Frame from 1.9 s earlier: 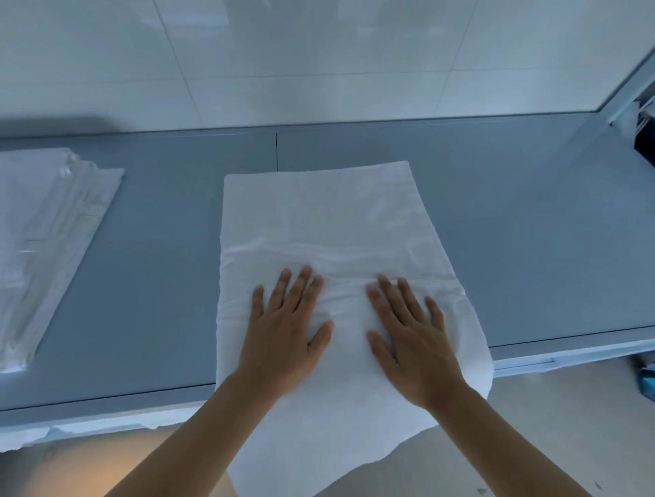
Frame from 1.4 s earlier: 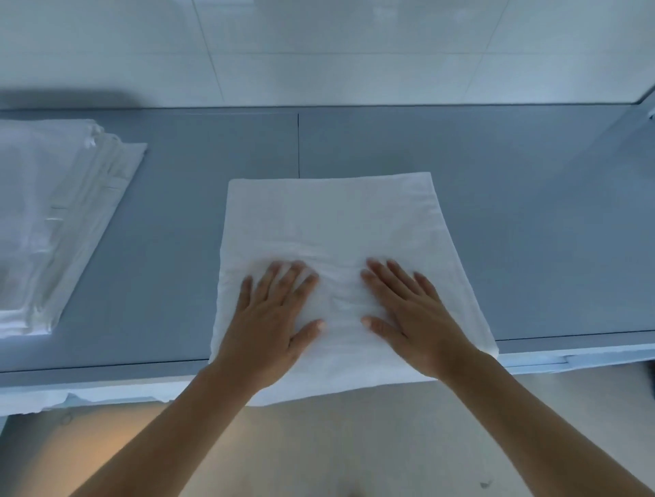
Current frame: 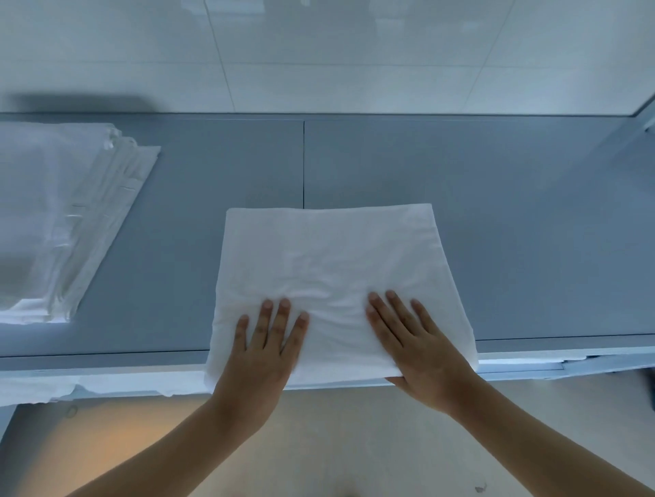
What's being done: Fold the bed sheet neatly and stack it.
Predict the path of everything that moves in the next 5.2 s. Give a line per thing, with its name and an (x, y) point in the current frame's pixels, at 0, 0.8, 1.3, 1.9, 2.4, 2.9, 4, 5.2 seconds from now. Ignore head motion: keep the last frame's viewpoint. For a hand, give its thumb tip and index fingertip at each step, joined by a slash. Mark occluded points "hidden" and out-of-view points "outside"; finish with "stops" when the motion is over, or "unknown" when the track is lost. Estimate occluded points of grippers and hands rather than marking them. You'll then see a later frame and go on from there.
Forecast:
white bed sheet: (338, 295) (377, 76) (335, 278) (334, 262) (335, 289) (308, 271) (246, 262) outside
left hand: (261, 360)/(292, 319) (220, 145)/(267, 58) (301, 304)/(294, 272) (292, 252)/(292, 219) (307, 304)/(309, 267) (268, 246)/(278, 222) (204, 250)/(158, 231) outside
right hand: (386, 377)/(375, 305) (509, 107)/(478, 41) (352, 293)/(351, 252) (368, 232)/(375, 202) (371, 276)/(392, 248) (339, 268)/(352, 229) (287, 245)/(336, 231) (26, 168)/(53, 139)

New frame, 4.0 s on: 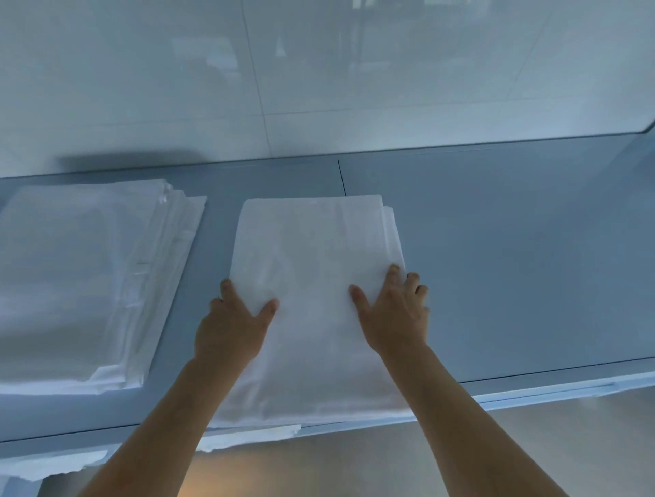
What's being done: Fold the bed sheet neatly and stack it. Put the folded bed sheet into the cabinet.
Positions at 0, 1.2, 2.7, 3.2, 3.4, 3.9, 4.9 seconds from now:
white bed sheet: (315, 305) (48, 275) (34, 352) (37, 374) (26, 391) outside hidden
stack of folded white sheets: (82, 285) (82, 285) (199, 336) (201, 358) (197, 371) (220, 471) outside
left hand: (273, 298)/(223, 282) outside outside outside outside outside unknown
right hand: (356, 286)/(399, 267) (129, 236)/(153, 206) (110, 338)/(162, 305) (75, 354)/(186, 317) (72, 371)/(153, 323) outside/(141, 468) unknown

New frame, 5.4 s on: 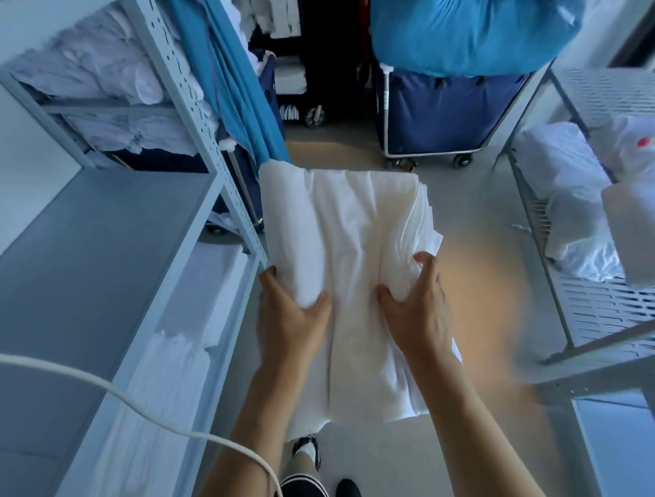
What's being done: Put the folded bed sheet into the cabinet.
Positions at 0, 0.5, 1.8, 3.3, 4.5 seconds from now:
white bed sheet: (353, 292) (370, 212) (406, 83) (333, 24) outside
stack of folded white sheets: (358, 297) (374, 216) (408, 86) (336, 25) outside
left hand: (324, 293)/(281, 268) (348, 208)/(319, 191) (390, 81)/(370, 69) (323, 21)/(309, 21) outside
right hand: (383, 289)/(413, 259) (397, 211)/(425, 188) (424, 82)/(443, 65) (345, 24)/(354, 11) outside

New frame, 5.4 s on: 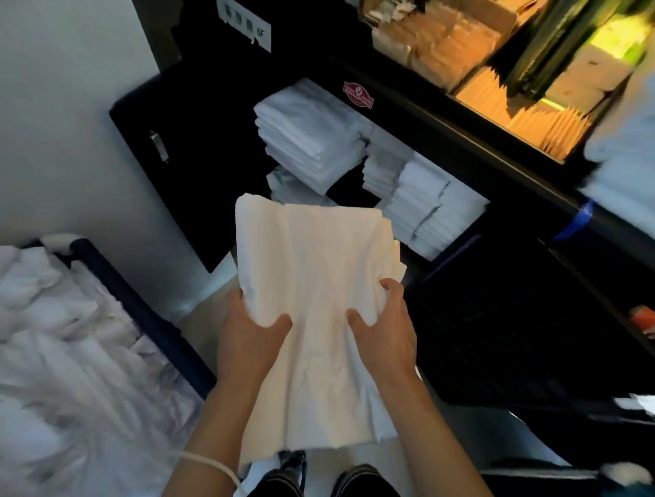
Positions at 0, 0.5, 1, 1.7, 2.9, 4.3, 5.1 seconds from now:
white bed sheet: (317, 323) (316, 271) (314, 270) (337, 268) (354, 264) (358, 250) (356, 241)
stack of folded white sheets: (323, 328) (320, 278) (316, 275) (338, 270) (356, 265) (360, 254) (357, 247)
left hand: (290, 316)/(253, 294) (291, 276)/(259, 261) (290, 281)/(264, 270) (315, 270)/(298, 254) (336, 275)/(323, 251) (331, 246)/(324, 236) (333, 234)/(322, 216)
right hand: (351, 308)/(383, 281) (340, 267)/(363, 244) (326, 266)/(341, 247) (347, 270)/(363, 258) (367, 276)/(387, 266) (371, 265)/(395, 261) (357, 264)/(373, 249)

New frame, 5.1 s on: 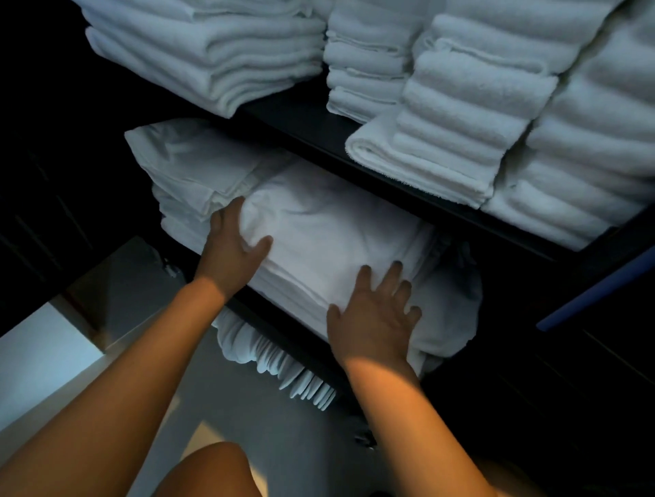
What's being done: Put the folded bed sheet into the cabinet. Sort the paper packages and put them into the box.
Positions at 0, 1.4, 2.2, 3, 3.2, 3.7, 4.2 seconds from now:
left hand: (271, 238)/(245, 201) (276, 258)/(298, 211) (150, 289)/(130, 243) outside outside unknown
right hand: (335, 300)/(369, 259) (329, 296)/(342, 232) (156, 290)/(165, 237) (29, 249)/(84, 175) outside unknown

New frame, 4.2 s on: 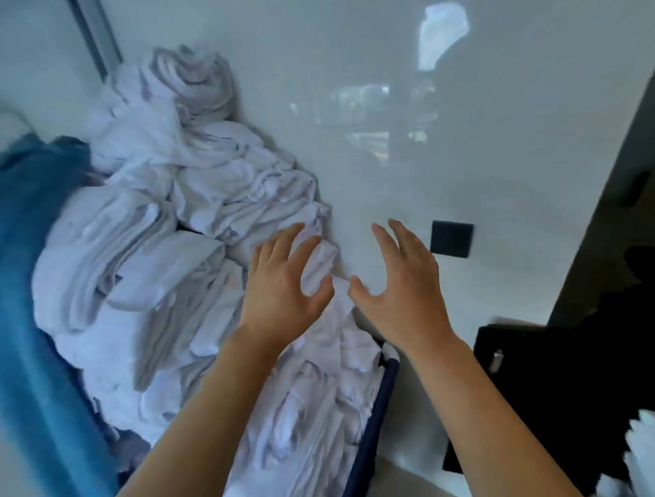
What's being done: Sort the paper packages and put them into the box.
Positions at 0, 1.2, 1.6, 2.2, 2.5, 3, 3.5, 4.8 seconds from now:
left hand: (328, 276)/(318, 243) outside outside outside outside outside outside outside
right hand: (352, 276)/(376, 228) outside outside outside outside outside outside outside

